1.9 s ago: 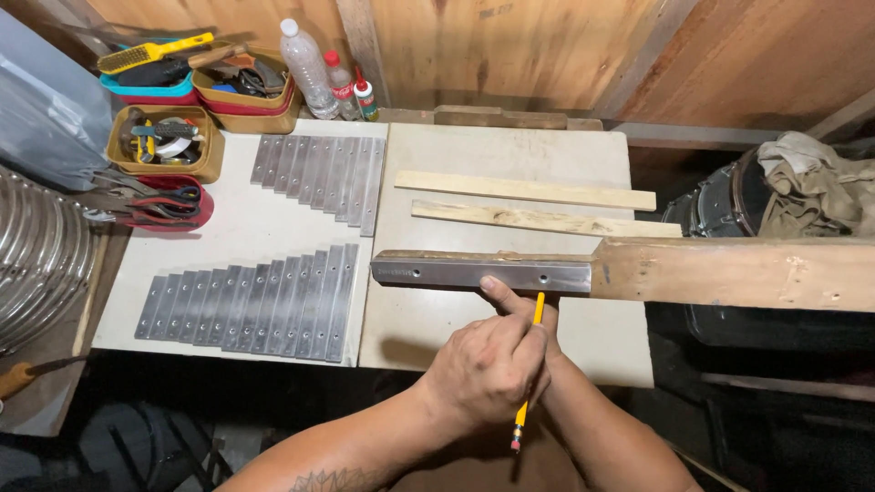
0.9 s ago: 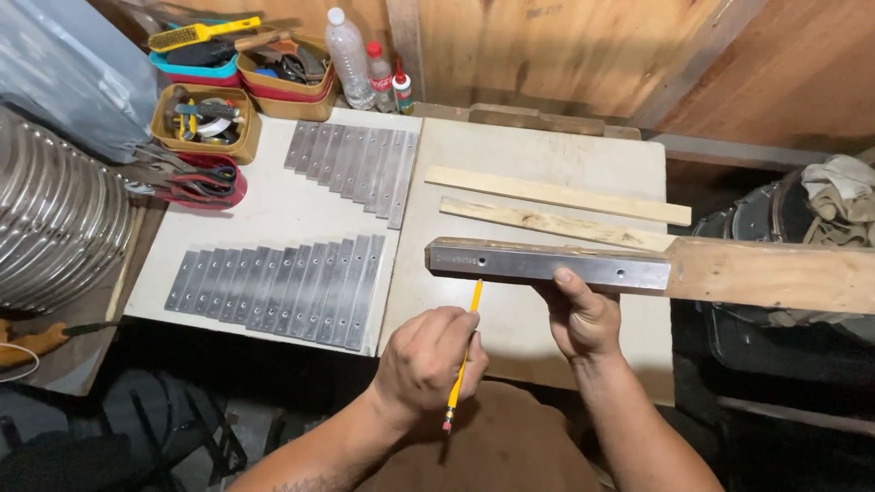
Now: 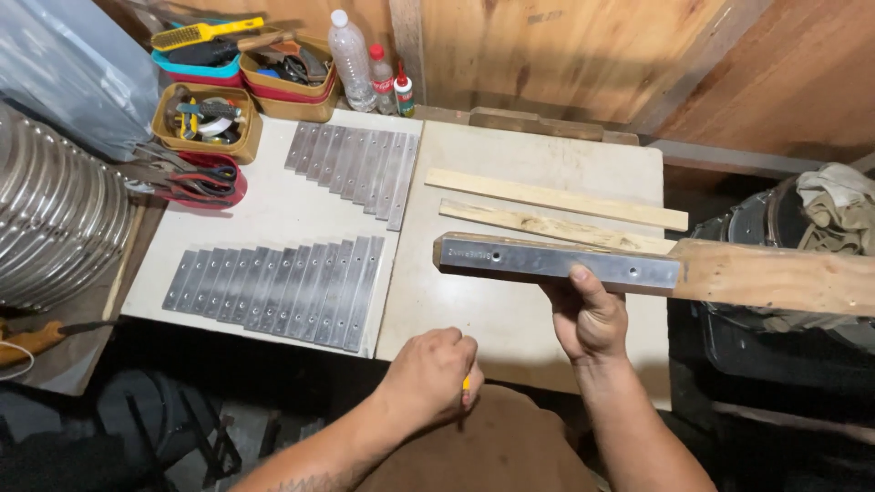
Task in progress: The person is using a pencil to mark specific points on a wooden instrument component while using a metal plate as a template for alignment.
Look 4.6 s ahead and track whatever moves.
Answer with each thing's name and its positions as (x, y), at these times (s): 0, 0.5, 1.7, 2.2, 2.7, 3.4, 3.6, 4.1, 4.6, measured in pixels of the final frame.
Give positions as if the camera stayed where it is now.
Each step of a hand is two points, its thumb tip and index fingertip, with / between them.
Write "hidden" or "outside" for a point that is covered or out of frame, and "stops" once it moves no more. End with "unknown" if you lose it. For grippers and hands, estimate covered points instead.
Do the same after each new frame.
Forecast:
yellow pencil: (466, 384) (442, 288) (405, 353) (352, 285) (387, 295) (409, 287) (395, 283) (355, 251) (346, 228)
long notched wooden board: (690, 271) (677, 273) (664, 283) (684, 287) (672, 289) (649, 301) (635, 296) (636, 288) (623, 283)
flat metal bar with two holes: (561, 264) (547, 274) (453, 319) stops
left hand: (463, 384)/(455, 371) (470, 278)/(479, 254) (430, 349)/(419, 336) (353, 265)/(377, 285) (414, 268)/(431, 248) (432, 304)/(447, 261) (421, 305)/(435, 258) (418, 271)/(402, 243) (401, 232)/(395, 239)
right hand: (572, 267)/(569, 251) (556, 274)/(561, 249) (520, 303)/(550, 261) (555, 292)/(582, 256) (559, 296)/(580, 265) (615, 315)/(628, 253) (632, 323)/(630, 257) (650, 305)/(638, 278) (628, 295)/(640, 275)

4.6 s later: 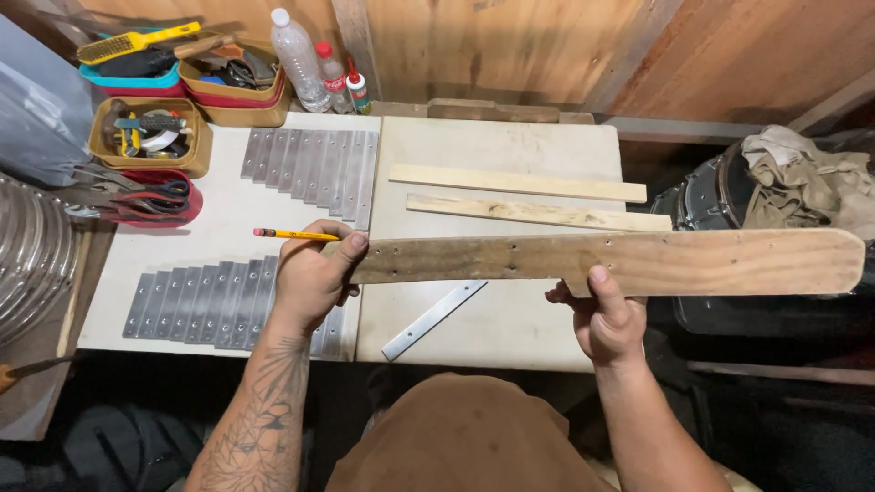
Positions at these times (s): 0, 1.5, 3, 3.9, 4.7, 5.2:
yellow pencil: (306, 235) (356, 307) (340, 278) (304, 280) (365, 314) (373, 311)
long notched wooden board: (588, 261) (609, 255) (626, 245) (652, 276) (631, 273) (622, 270)
left hand: (364, 233)/(359, 241) (395, 288)/(388, 286) (393, 259)/(403, 258) (320, 239)/(351, 225) (421, 300)/(431, 300) (426, 300)/(429, 308)
right hand: (594, 272)/(604, 252) (625, 255)/(634, 209) (619, 256)/(611, 234) (589, 270)/(596, 242) (548, 290)/(574, 249) (549, 285)/(562, 248)

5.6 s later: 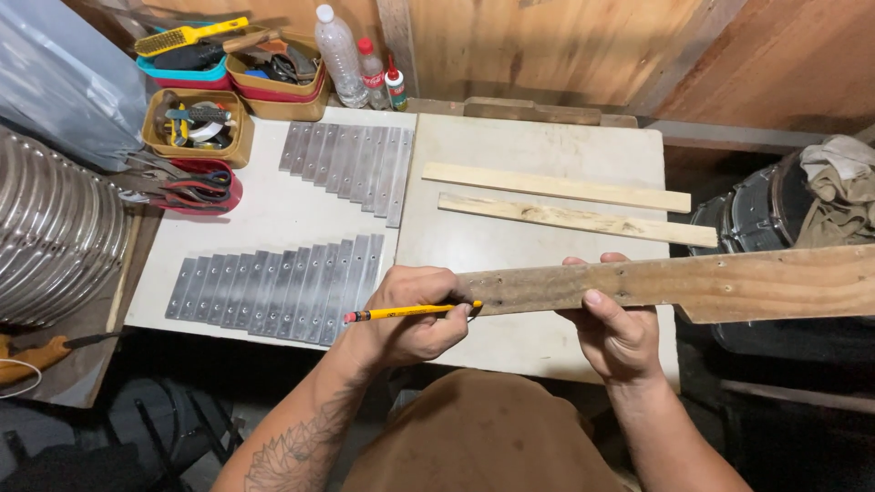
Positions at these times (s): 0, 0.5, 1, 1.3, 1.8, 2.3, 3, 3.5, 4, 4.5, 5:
yellow pencil: (413, 310) (416, 307) (414, 305) (412, 304) (423, 327) (481, 377) (460, 369) (417, 300) (350, 275) (346, 268) (354, 270)
long notched wooden board: (670, 284) (669, 283) (666, 282) (664, 281) (671, 252) (594, 178) (547, 195) (467, 305) (402, 272) (394, 262) (400, 265)
left hand: (464, 302)/(467, 310) (466, 298)/(469, 306) (465, 300)/(470, 304) (463, 299)/(470, 304) (473, 309)/(469, 269) (528, 359)/(512, 350) (502, 352)/(493, 320) (424, 311)/(453, 253) (387, 273)/(373, 238) (375, 263)/(372, 225) (374, 275)/(380, 227)
right hand: (589, 294)/(604, 256) (588, 293)/(605, 255) (586, 293)/(602, 256) (584, 293)/(599, 256) (606, 278)/(619, 228) (567, 238)/(568, 216) (564, 249)/(545, 241) (520, 335)/(505, 340) (624, 339)/(602, 302) (626, 325)/(605, 299) (628, 313)/(601, 286)

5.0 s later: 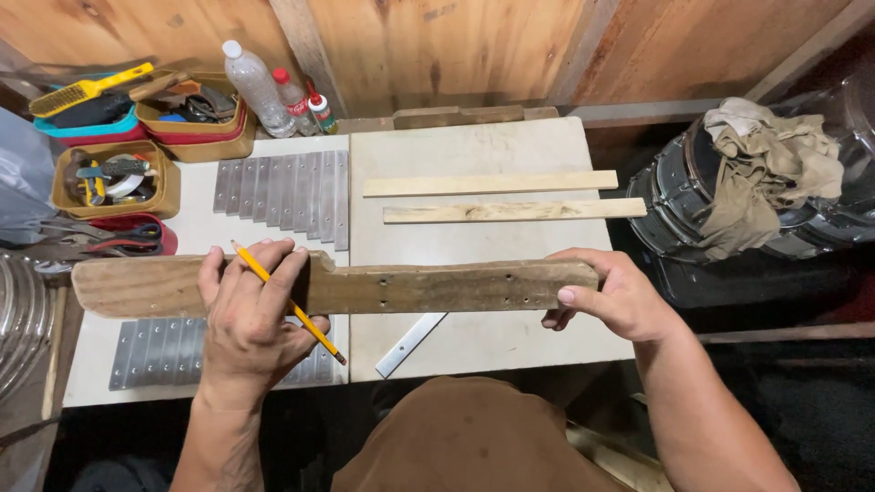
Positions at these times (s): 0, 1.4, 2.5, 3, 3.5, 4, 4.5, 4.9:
yellow pencil: (288, 302) (401, 314) (432, 304) (429, 310) (391, 328) (404, 319) (409, 334) (337, 304)
long notched wooden board: (335, 288) (348, 326) (351, 324) (348, 326) (355, 297) (378, 283) (369, 285) (402, 263)
left hand: (312, 303)/(306, 255) (468, 311)/(480, 296) (482, 311)/(487, 316) (482, 321)/(489, 325) (442, 304)/(442, 280) (428, 292)/(414, 287) (421, 294)/(415, 296) (364, 292)/(348, 260)
right hand: (560, 294)/(535, 273) (518, 332)/(508, 314) (516, 341)/(505, 327) (517, 340)/(505, 328) (518, 343)/(506, 326) (549, 310)/(544, 300) (550, 303)/(551, 297) (599, 333)/(601, 320)

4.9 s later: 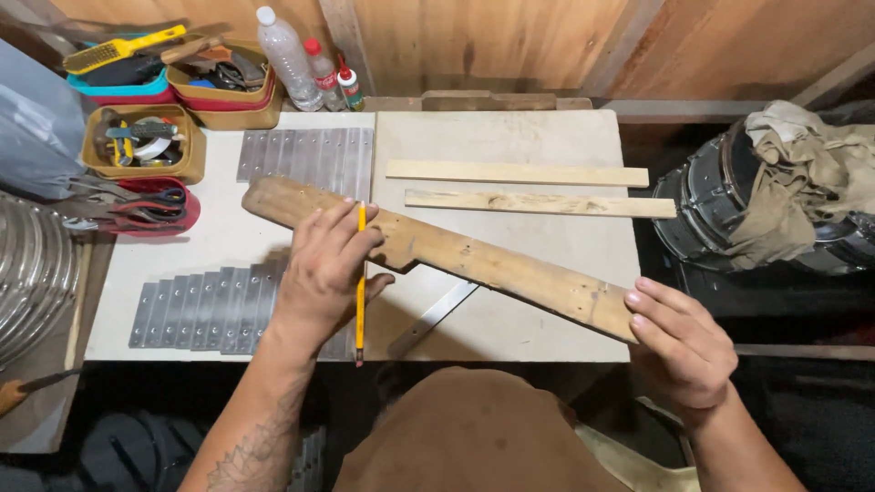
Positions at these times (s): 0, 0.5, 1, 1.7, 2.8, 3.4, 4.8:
yellow pencil: (361, 283) (383, 325) (359, 290) (418, 322) (422, 295) (338, 260) (391, 242)
long notched wooden board: (431, 246) (411, 272) (428, 302) (425, 312) (414, 303) (427, 281) (514, 239)
left hand: (389, 273)/(376, 239) (377, 278)/(394, 273) (400, 263)/(400, 243) (466, 304)/(476, 296) (459, 292)/(459, 299) (398, 243)/(396, 229) (396, 260)/(393, 262)
right hand: (630, 334)/(634, 321) (621, 286)/(625, 260) (599, 316)/(591, 268) (619, 299)/(603, 291) (613, 290)/(587, 275) (585, 297)/(588, 267) (578, 330)/(612, 319)

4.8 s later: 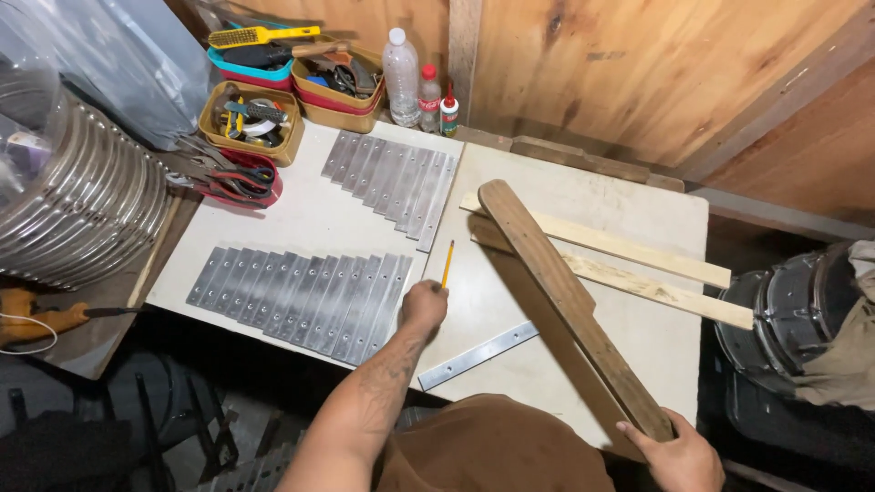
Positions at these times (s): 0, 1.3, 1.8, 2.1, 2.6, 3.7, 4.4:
yellow pencil: (446, 271) (441, 223) stops
long notched wooden board: (571, 303) (346, 304) (219, 314) (267, 323) (528, 320) hidden (604, 375)
flat metal bar with two holes: (479, 355) (479, 355) (479, 355) (479, 355) (476, 356) (456, 315) (418, 318)
left hand: (447, 291)/(443, 291) (271, 291)/(274, 291) (124, 315)/(135, 311) (205, 323)/(206, 328) (444, 376)/(434, 352) (422, 361)/(430, 349) (397, 369)/(399, 354)
right hand: (619, 420)/(656, 416) (482, 356)/(490, 318) (389, 319)/(387, 274) (416, 363)/(429, 322) (598, 422)/(608, 400) unknown

